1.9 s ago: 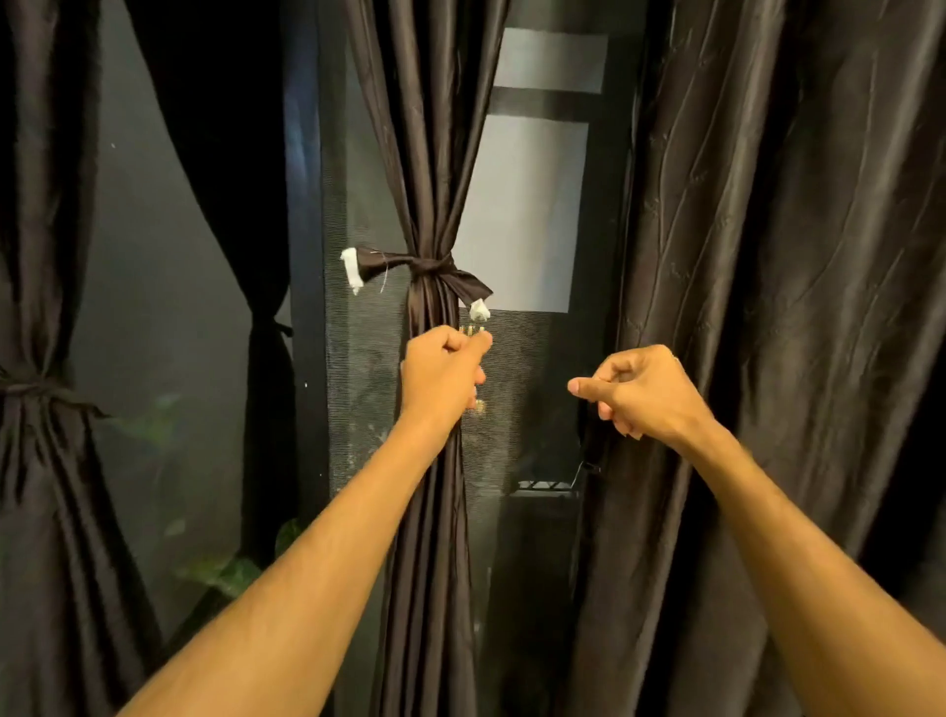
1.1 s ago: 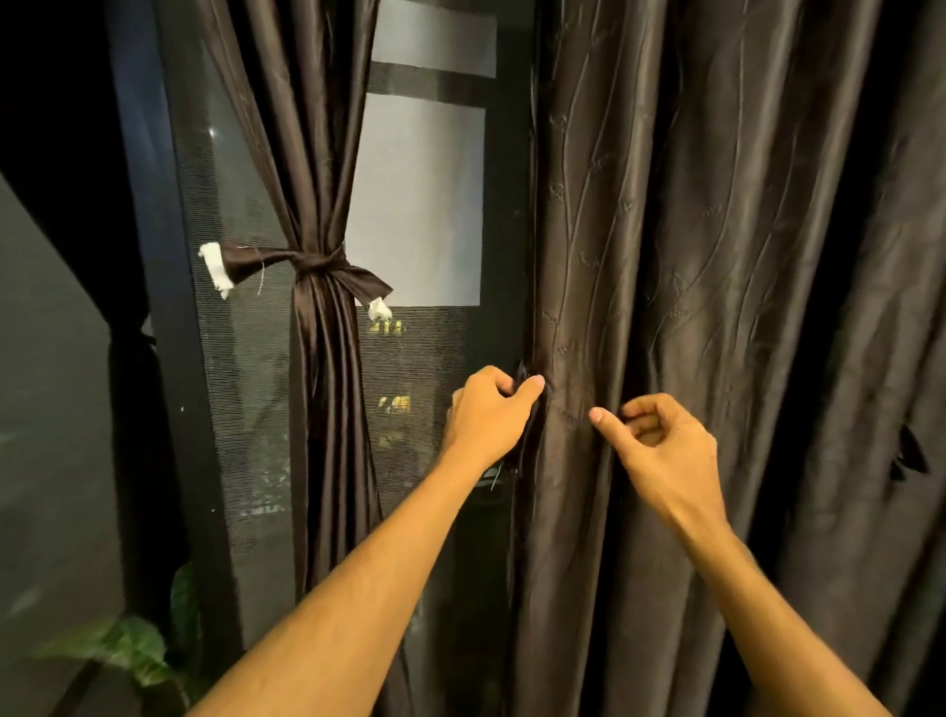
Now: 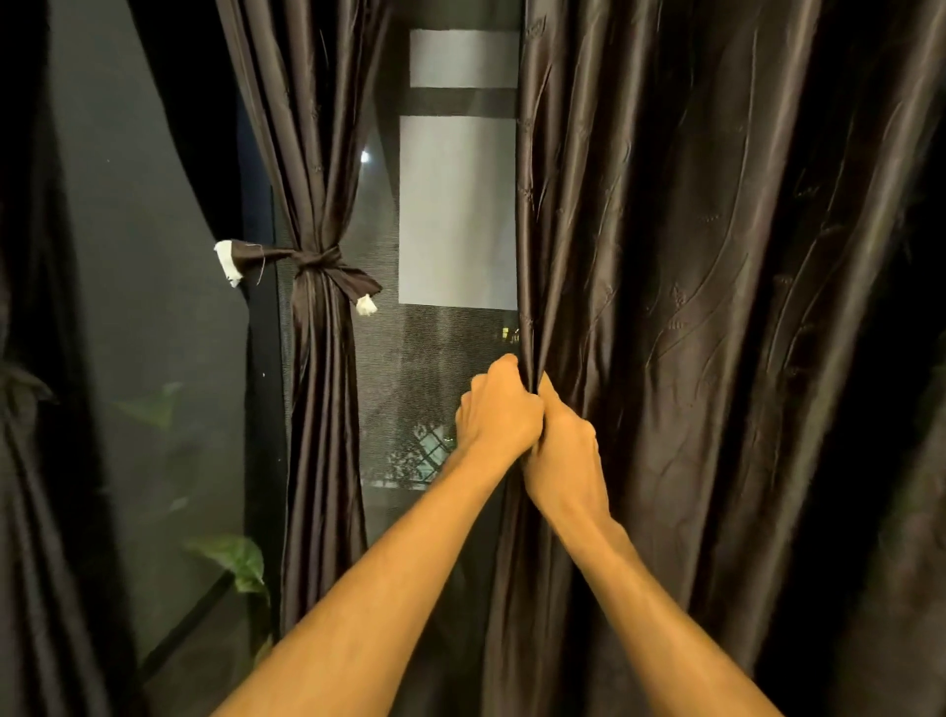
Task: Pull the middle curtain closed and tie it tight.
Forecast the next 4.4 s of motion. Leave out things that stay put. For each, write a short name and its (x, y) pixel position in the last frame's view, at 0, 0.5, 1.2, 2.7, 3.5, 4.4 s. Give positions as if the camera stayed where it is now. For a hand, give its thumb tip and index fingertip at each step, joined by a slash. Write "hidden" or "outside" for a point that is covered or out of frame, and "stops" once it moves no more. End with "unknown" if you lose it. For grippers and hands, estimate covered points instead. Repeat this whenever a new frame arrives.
dark brown curtain: (673, 384) (664, 373) (719, 376) (816, 368) (881, 374) (920, 389)
left hand: (523, 381)/(523, 390) (534, 371)/(521, 394) (542, 376)/(535, 385) (609, 377)/(600, 397) (673, 384)/(660, 400) (688, 385)/(677, 402)
right hand: (531, 420)/(535, 363) (505, 427)/(510, 411) (664, 395)/(692, 391) (705, 416)/(731, 427) (697, 430)/(678, 395) (798, 463)/(811, 446)

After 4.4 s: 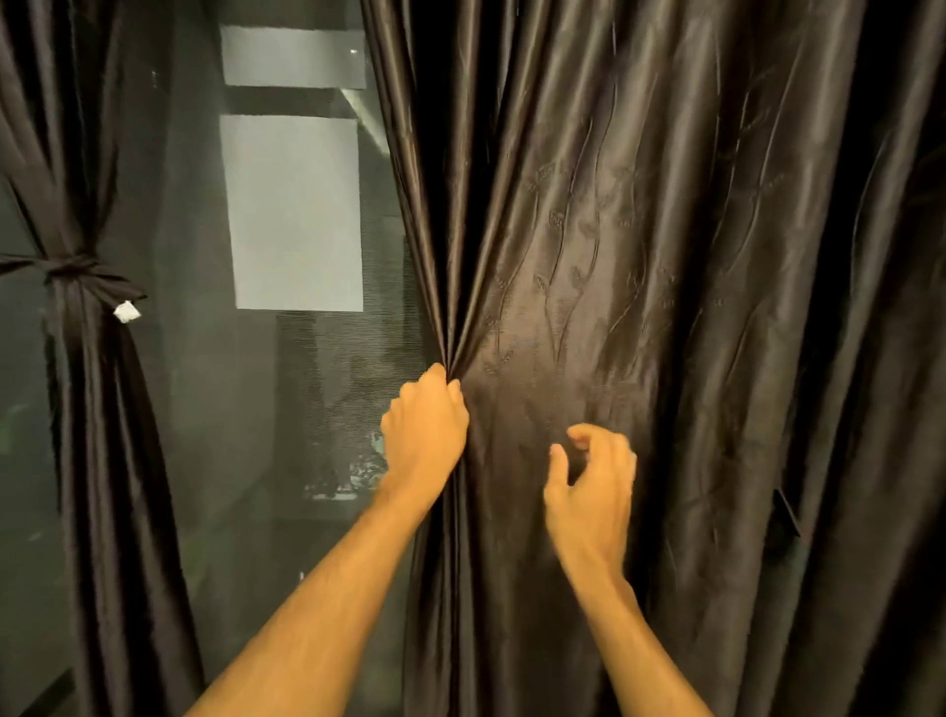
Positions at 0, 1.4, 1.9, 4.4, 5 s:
dark brown curtain: (591, 370) (587, 349) (554, 338) (498, 331) (508, 329)
brown fabric tie with white tips: hidden hidden hidden (449, 400) (544, 392)
left hand: (452, 378)/(443, 395) (502, 369)/(492, 381) (521, 371)/(516, 374) (550, 352)/(464, 377) (553, 371)/(524, 384)
right hand: (554, 447)/(566, 430) (621, 422)/(637, 407) (523, 439)/(509, 411) (476, 453)/(474, 435) (513, 449)/(492, 416)

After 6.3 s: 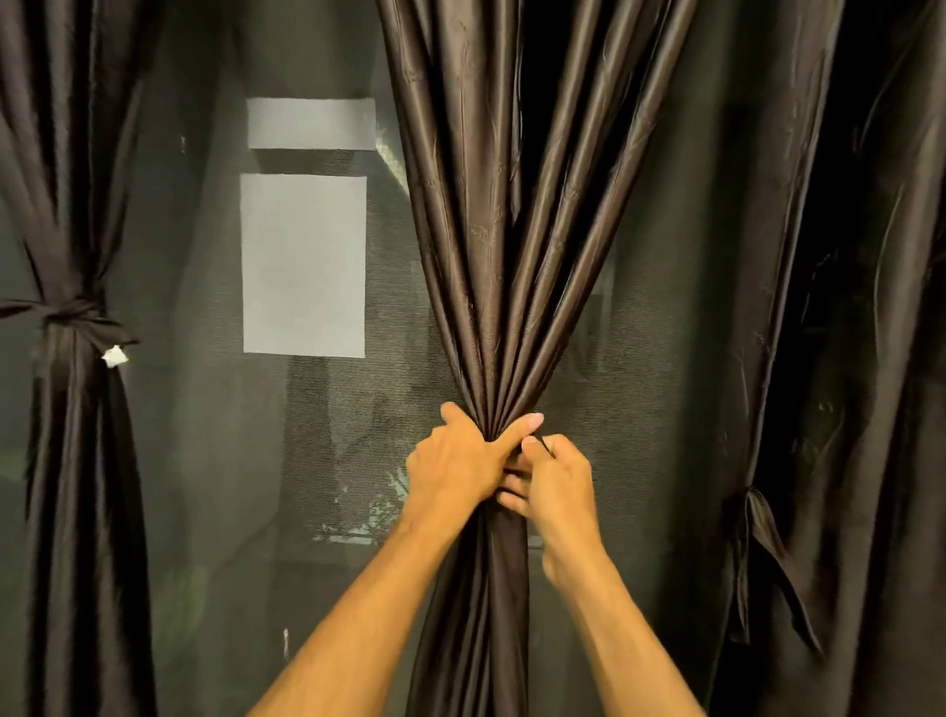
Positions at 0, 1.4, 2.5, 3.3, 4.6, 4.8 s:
brown fabric tie with white tips: (532, 444) (514, 456) (496, 442) (495, 465) stops
left hand: (536, 414)/(458, 426) (517, 433)/(531, 456) (503, 452)/(488, 462) (487, 465)/(483, 461) (462, 463)/(505, 470) (483, 459)/(508, 468)
right hand: (523, 441)/(520, 456) (506, 475)/(500, 489) (506, 445)/(502, 432) (483, 475)/(486, 454) (500, 470)/(491, 478) (500, 463)/(505, 486)

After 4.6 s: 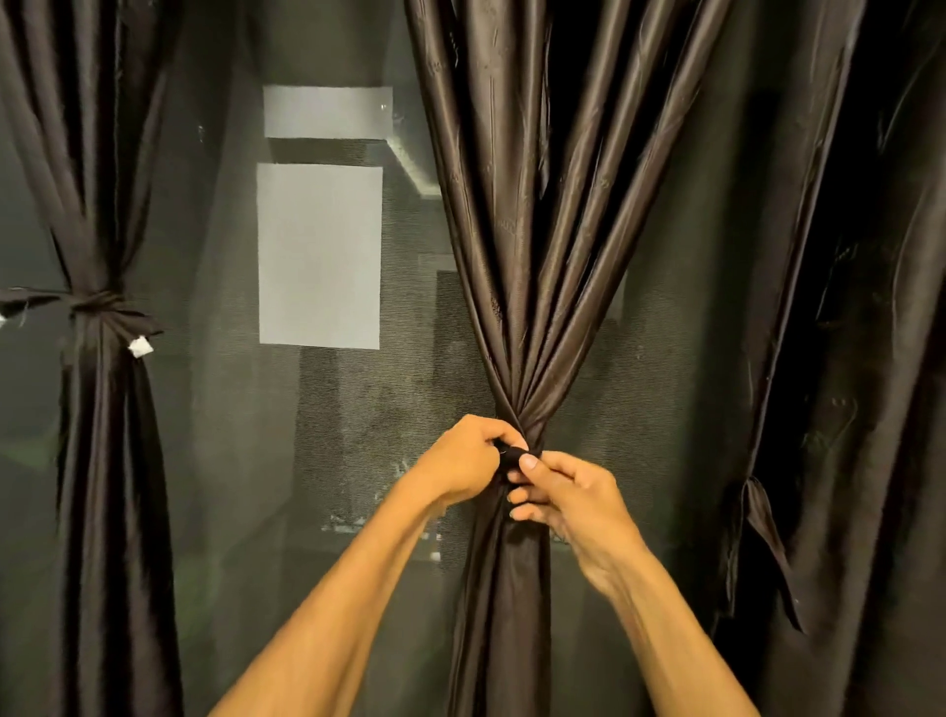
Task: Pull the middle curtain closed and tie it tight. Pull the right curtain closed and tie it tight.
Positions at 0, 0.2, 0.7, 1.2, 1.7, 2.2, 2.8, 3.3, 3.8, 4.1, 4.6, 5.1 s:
dark brown curtain: (857, 414) (857, 414) (857, 414) (857, 414) (857, 414) (857, 414) (857, 414) (857, 414) outside outside outside outside
brown fabric tie with white tips: (513, 455) (518, 455) (513, 451) (515, 435) (517, 433) (509, 434) (505, 426) stops
brown fabric tie with white tips: (755, 525) (755, 525) (755, 525) (755, 525) (755, 525) (755, 525) (755, 525) (755, 525) outside outside outside outside
left hand: (483, 454)/(527, 461) (504, 450)/(530, 459) (484, 442)/(494, 445) (459, 424)/(463, 428) (488, 439)/(487, 450) (468, 423)/(473, 457) (533, 488)/(530, 513) (732, 565)/(734, 592) (816, 519)/(797, 529) (776, 511)/(723, 512) (764, 475)/(742, 481) (762, 486)/(759, 485)
right hand: (522, 461)/(512, 469) (522, 455)/(526, 477) (532, 457)/(538, 486) (560, 443)/(569, 470) (552, 458)/(558, 493) (564, 451)/(578, 483) (571, 503)/(569, 499) (798, 550)/(787, 554) (890, 539)/(916, 526) (866, 527)/(871, 504) (858, 509)/(858, 476) (809, 500)/(797, 460)

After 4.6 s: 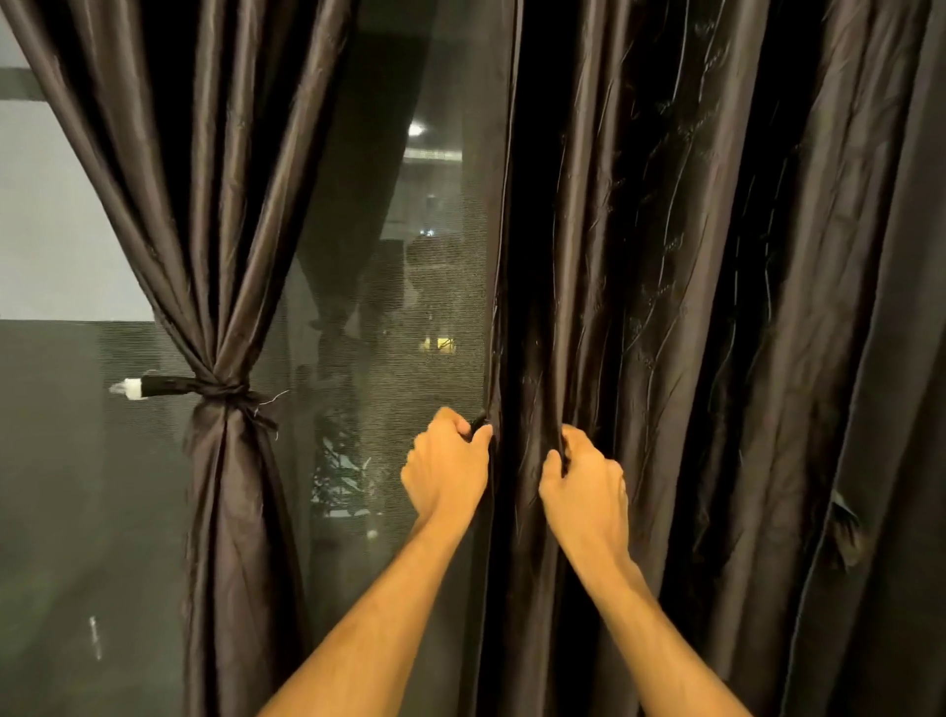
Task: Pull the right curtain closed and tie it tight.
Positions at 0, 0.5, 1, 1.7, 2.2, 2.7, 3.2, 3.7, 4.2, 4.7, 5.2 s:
dark brown curtain: (658, 392) (659, 380) (666, 374) (681, 391) (694, 399) (704, 395) (705, 388) (697, 393) (710, 403) (710, 394) (717, 390)
brown fabric tie with white tips: (477, 432) (495, 467) (505, 442) (450, 519) (486, 523) (520, 517) (529, 521) (514, 519) (515, 521) (570, 527) (592, 517)
left hand: (487, 421)/(470, 428) (480, 431)/(476, 431) (483, 432)/(493, 429) (508, 419)/(506, 433) (544, 426)/(538, 441) (577, 433)/(578, 446) (592, 417)/(575, 445) (568, 422)/(557, 441) (574, 423)/(559, 439) (619, 427)/(607, 442) (655, 428)/(639, 452)
right hand: (556, 445)/(568, 415) (524, 441)/(527, 405) (515, 441)/(519, 408) (540, 465)/(525, 437) (659, 446)/(683, 422) (597, 451)/(579, 439) (594, 487)/(574, 478) (668, 457)/(662, 461) (735, 473)/(769, 458) (679, 472)/(663, 454) (640, 490)/(629, 491)

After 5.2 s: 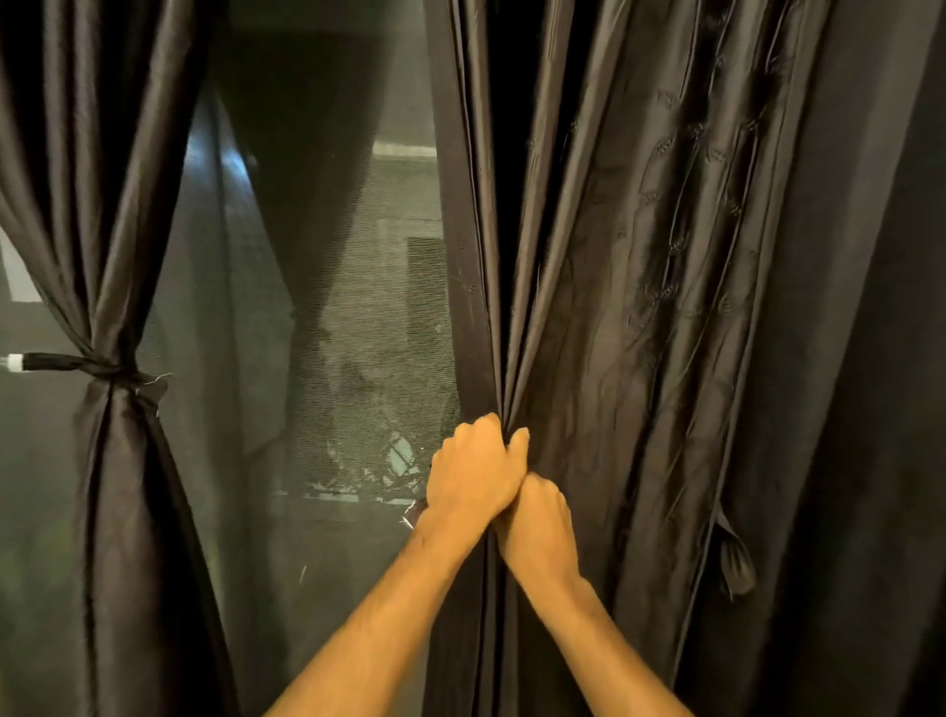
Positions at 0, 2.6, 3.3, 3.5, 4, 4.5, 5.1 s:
dark brown curtain: (591, 392) (495, 376) (506, 384) (506, 382) (498, 382) stops
brown fabric tie with white tips: (415, 512) (450, 393) (446, 510) (459, 513) (464, 505) (537, 436) (523, 435)
left hand: (518, 428)/(495, 451) (524, 380)/(476, 415) (553, 401)/(518, 437) (551, 413)/(513, 439) (541, 405)/(516, 433) (522, 384)/(516, 424) (503, 420)/(491, 459)
right hand: (497, 492)/(490, 491) (477, 504)/(480, 487) (511, 492)/(478, 470) (513, 492)/(484, 470) (519, 444)/(529, 445) (546, 418)/(533, 427) (525, 426)/(518, 442)

